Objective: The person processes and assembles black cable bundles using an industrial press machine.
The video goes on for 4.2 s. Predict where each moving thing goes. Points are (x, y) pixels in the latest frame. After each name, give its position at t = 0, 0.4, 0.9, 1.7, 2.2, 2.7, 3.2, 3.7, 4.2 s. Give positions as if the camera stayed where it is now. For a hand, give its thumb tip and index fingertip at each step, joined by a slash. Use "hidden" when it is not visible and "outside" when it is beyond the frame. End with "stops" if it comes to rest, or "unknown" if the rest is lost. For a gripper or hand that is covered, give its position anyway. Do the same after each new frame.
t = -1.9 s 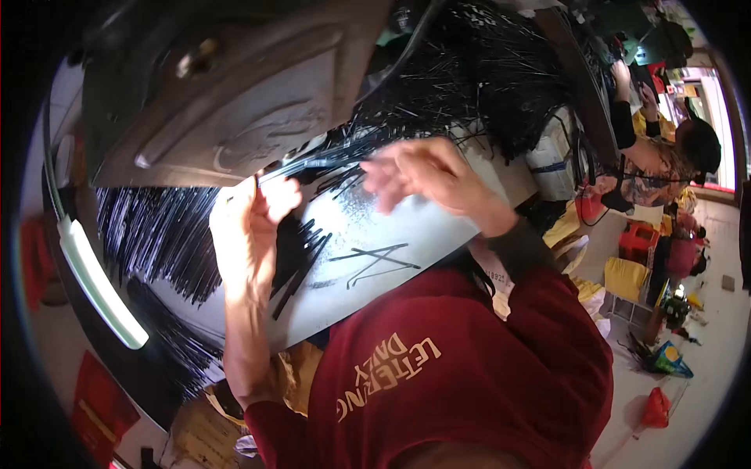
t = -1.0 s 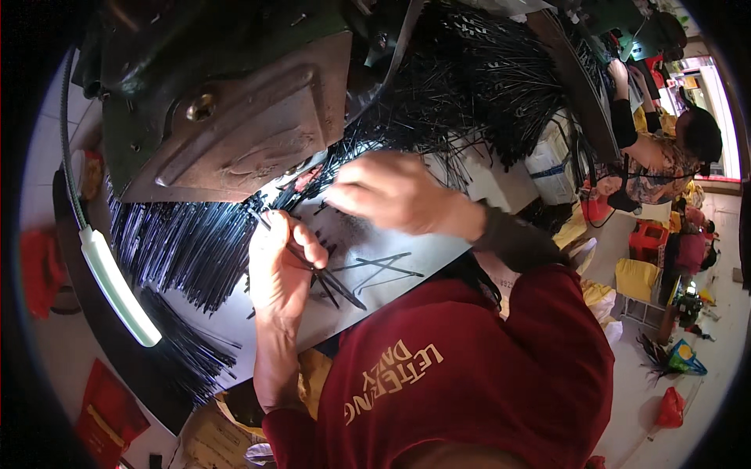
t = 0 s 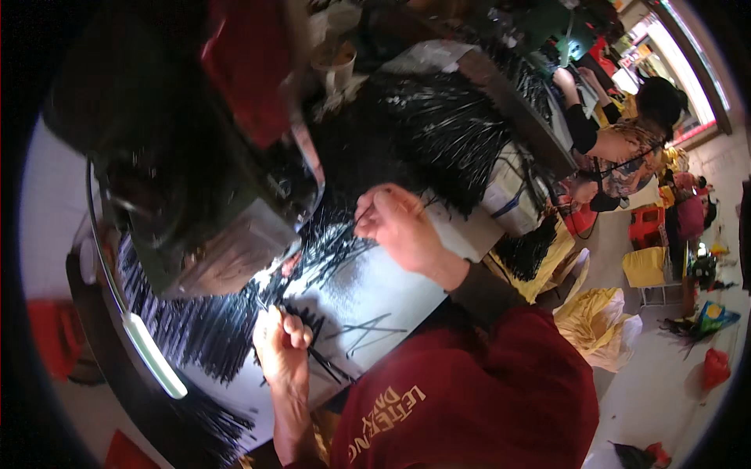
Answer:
small bunch of black ribs: (312, 352) (327, 350) (308, 362) (310, 366) (322, 360) (322, 359) (323, 359) (329, 346) (328, 354)
thin black hooked wire: (366, 213) (396, 265) (335, 266) (338, 269) (344, 271) (346, 270) (350, 268) (356, 262) (347, 268)
left hand: (270, 312)/(279, 321) (297, 323)/(307, 317) (283, 345)/(290, 345) (291, 343)/(295, 343) (302, 341)/(298, 345) (296, 335)/(300, 341) (298, 336)/(301, 344) (309, 319)/(308, 322) (304, 329)/(304, 329)
right hand: (381, 195)/(367, 202) (360, 223)/(345, 229) (344, 262)/(331, 262) (345, 272)/(344, 283) (349, 273)/(350, 285) (350, 275)/(351, 285) (353, 273)/(353, 282) (360, 267)/(348, 271) (350, 272)/(351, 283)

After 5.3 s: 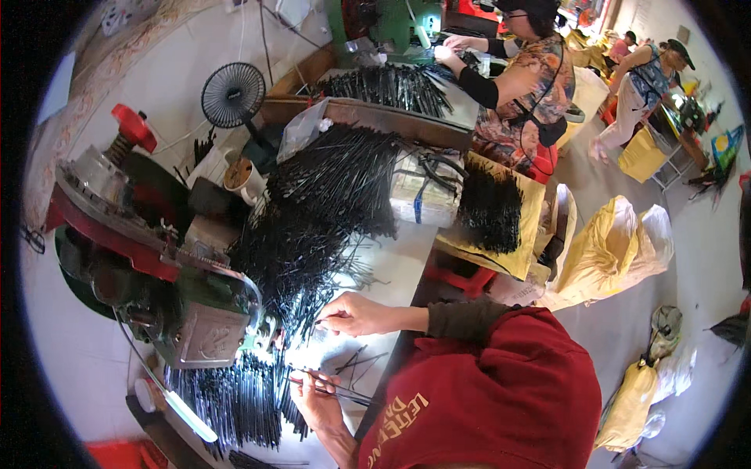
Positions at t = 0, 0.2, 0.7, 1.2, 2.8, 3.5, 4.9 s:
small bunch of black ribs: (334, 389) (335, 389) (337, 388) (335, 401) (337, 408) (331, 404) (308, 366)
thin black hooked wire: (322, 320) (323, 322) (325, 320) (324, 337) (346, 348) (349, 350) (320, 342)
left hand: (303, 374)/(309, 372) (305, 374)/(310, 370) (306, 375)/(310, 373) (311, 389)/(313, 387) (312, 399)/(316, 397) (303, 383)/(309, 381) (275, 337)/(269, 332)
right hand: (324, 326)/(334, 332) (324, 327)/(333, 335) (326, 327)/(331, 335) (324, 338)/(327, 342) (330, 350)/(330, 352) (323, 349)/(325, 351) (272, 326)/(277, 330)

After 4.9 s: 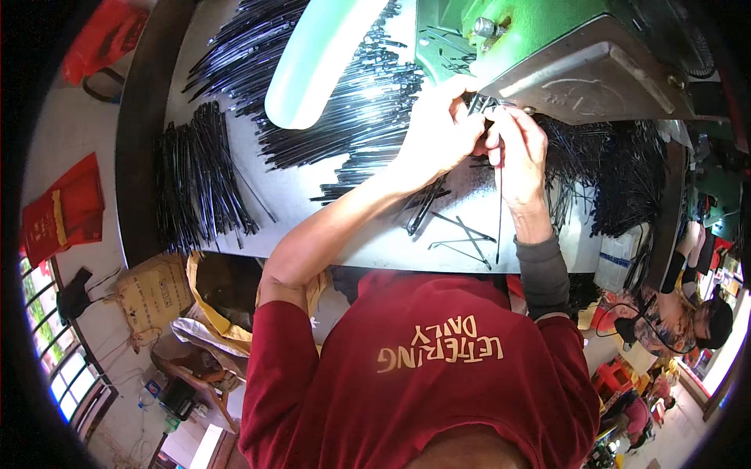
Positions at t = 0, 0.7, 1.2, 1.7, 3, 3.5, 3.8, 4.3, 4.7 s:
long black rib: hidden hidden hidden hidden hidden hidden hidden (412, 149) (413, 118)
thin black hooked wire: hidden hidden hidden hidden hidden hidden (501, 180) (501, 178) (489, 167)
left hand: (477, 118)/(476, 104) (474, 119)/(478, 105) (482, 125)/(478, 110) (492, 113)/(483, 102) (215, 144)/(198, 126) (404, 222)/(402, 214) (410, 220)/(417, 213) (439, 170)/(439, 158) (460, 121)/(461, 133)
right hand: (499, 114)/(489, 120) (499, 113)/(488, 124) (473, 156)/(461, 181) (478, 148)/(462, 175) (508, 177)/(508, 169) (503, 164)/(507, 159) (500, 161)/(498, 149) (498, 152)/(495, 146) (482, 153)/(478, 148)

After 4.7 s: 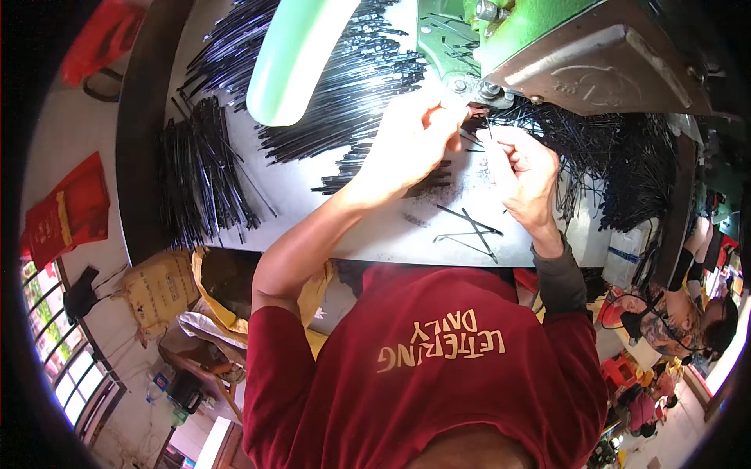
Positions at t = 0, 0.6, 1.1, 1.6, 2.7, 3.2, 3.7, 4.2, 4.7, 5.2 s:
long black rib: (417, 108) (432, 103) (438, 98) hidden hidden hidden (461, 130) (404, 153) (208, 155) hidden
short black strut: hidden hidden hidden hidden hidden hidden hidden (480, 148) (465, 172) (467, 169)
left hand: (465, 111)/(466, 123) (466, 102)/(466, 100) (468, 103)/(467, 99) (469, 113)/(475, 106) (473, 110)/(467, 107) (476, 110)/(471, 106) (466, 120)/(469, 102) (418, 134)/(417, 104) (207, 135)/(201, 150) (212, 177)/(198, 177)
right hand: (489, 144)/(485, 138) (483, 128)/(481, 123) (484, 126)/(481, 121) (492, 119)/(489, 122) (493, 117)/(485, 112) (489, 117)/(486, 115) (502, 116)/(491, 118) (490, 122)/(475, 132) (477, 130)/(464, 145) (477, 128)/(465, 141)

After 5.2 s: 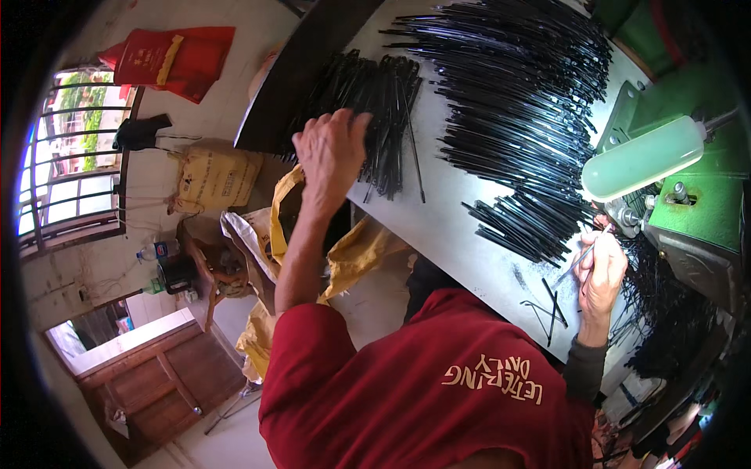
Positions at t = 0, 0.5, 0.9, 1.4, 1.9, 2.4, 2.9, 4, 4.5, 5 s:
small pile of assembled black ribs: (358, 117) (320, 101) (320, 119) (330, 112) stops
large pile of long black ribs: (516, 91) (516, 91) (516, 91) (524, 74) (533, 85) (527, 85) (526, 90) (545, 101) (530, 101) (542, 121)
short black strut: (575, 263) (574, 257) (572, 259) (576, 256) (573, 255) (567, 257) (564, 257) (566, 255) (565, 256) (610, 292)
left hand: (372, 128)/(356, 118) (335, 125)/(334, 109) (380, 69)/(375, 44) (416, 34)/(436, 18) (467, 95)/(480, 48) (416, 14)/(437, 9) (419, 37)/(434, 27) (516, 131)/(508, 135) (489, 114)/(487, 95) (626, 127)/(632, 121)
right hand: (601, 237)/(586, 241) (595, 234)/(580, 239) (594, 237)/(579, 243) (591, 239)/(577, 244) (589, 239)/(575, 241) (582, 239)/(570, 239) (579, 238)/(566, 238) (575, 240)/(565, 242) (579, 239)/(567, 236) (612, 294)/(618, 281)

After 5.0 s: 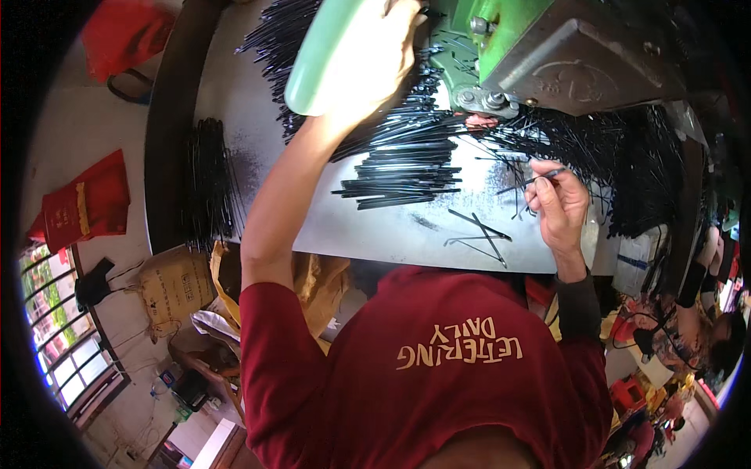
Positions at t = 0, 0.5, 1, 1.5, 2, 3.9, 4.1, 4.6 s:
short black strut: (532, 181) (529, 202) (506, 149) (505, 146) (514, 146) (483, 133) (479, 125) hidden
long black rib: hidden (359, 157) (413, 116) (417, 120) (430, 120) (437, 135) (441, 127) (485, 96)
left hand: (421, 22)/(421, 12) (407, 146)/(418, 124) (469, 103)/(471, 94) (477, 111)/(475, 103) (487, 109)/(487, 107) (423, 139)/(426, 159) (409, 139)/(410, 152) (461, 86)/(470, 90)
right hand: (536, 181)/(533, 166) (534, 204)/(534, 198) (491, 148)/(490, 134) (492, 145)/(490, 133) (502, 141)/(500, 130) (496, 120)/(477, 123) (501, 117)/(478, 118) (569, 120)/(549, 108)

